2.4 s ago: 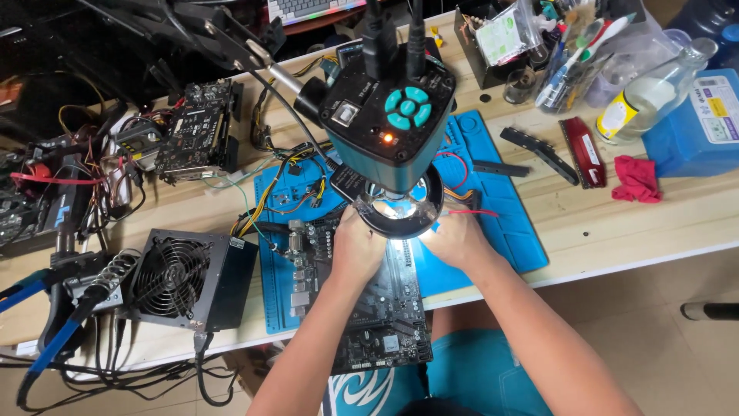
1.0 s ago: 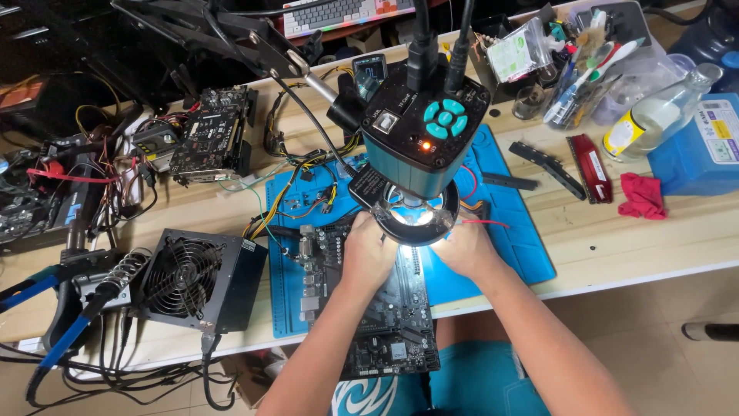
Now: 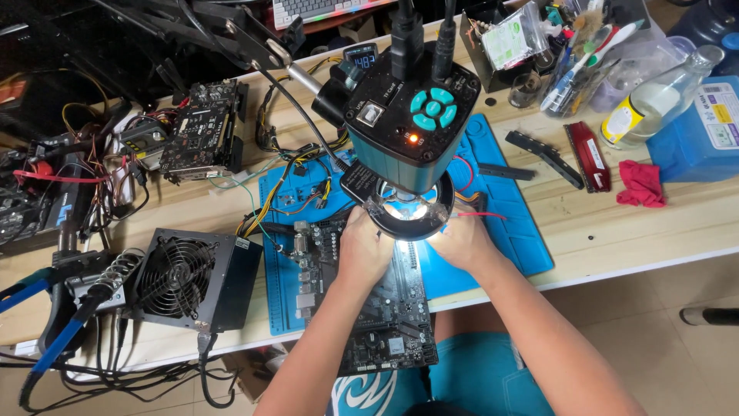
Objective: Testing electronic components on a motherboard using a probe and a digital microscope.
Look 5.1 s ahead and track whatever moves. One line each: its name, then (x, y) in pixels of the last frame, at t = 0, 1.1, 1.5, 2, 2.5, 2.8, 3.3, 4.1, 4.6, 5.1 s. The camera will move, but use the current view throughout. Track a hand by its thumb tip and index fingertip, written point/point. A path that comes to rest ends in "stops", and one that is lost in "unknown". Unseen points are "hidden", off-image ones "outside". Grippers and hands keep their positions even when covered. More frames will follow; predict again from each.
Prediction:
black multimeter probe: (379, 233) hidden hidden hidden (468, 199) stops
red multimeter probe: (464, 214) hidden hidden (398, 208) (383, 203) hidden hidden hidden hidden hidden
left hand: (390, 220)/(393, 223) (411, 218)/(415, 211) (411, 230)/(407, 236) (403, 220)/(406, 215) (392, 207)/(387, 198) (392, 217)/(383, 208) (398, 225)/(390, 226) (391, 224)/(387, 229) (394, 221)/(391, 214) (395, 227)/(394, 219)
right hand: (428, 220)/(432, 230) (418, 213)/(416, 208) (419, 223)/(422, 217) (425, 214)/(430, 211) (431, 222)/(435, 235) (430, 214)/(430, 219) (426, 212)/(424, 218) (441, 210)/(432, 221) (443, 203)/(429, 217) (440, 204)/(431, 216)

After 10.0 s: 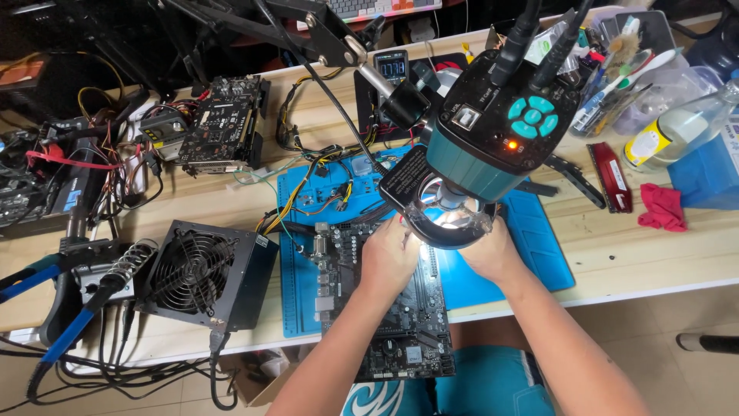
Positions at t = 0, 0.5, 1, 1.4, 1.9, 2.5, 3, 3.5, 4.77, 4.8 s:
left hand: (412, 237)/(414, 228) (415, 237)/(415, 224) (417, 234)/(413, 225) (420, 233)/(416, 225) (416, 230)/(414, 226) (415, 233)/(412, 225) (416, 234)/(412, 220) (415, 233)/(414, 220) (428, 241)/(422, 227) (430, 243)/(424, 231)
right hand: (457, 220)/(456, 227) (454, 222)/(454, 230) (451, 224)/(453, 233) (448, 226)/(453, 235) (438, 226)/(446, 232) (445, 227)/(452, 234) (451, 222)/(454, 235) (458, 217)/(455, 239) (467, 221)/(461, 211) (468, 221)/(462, 210)

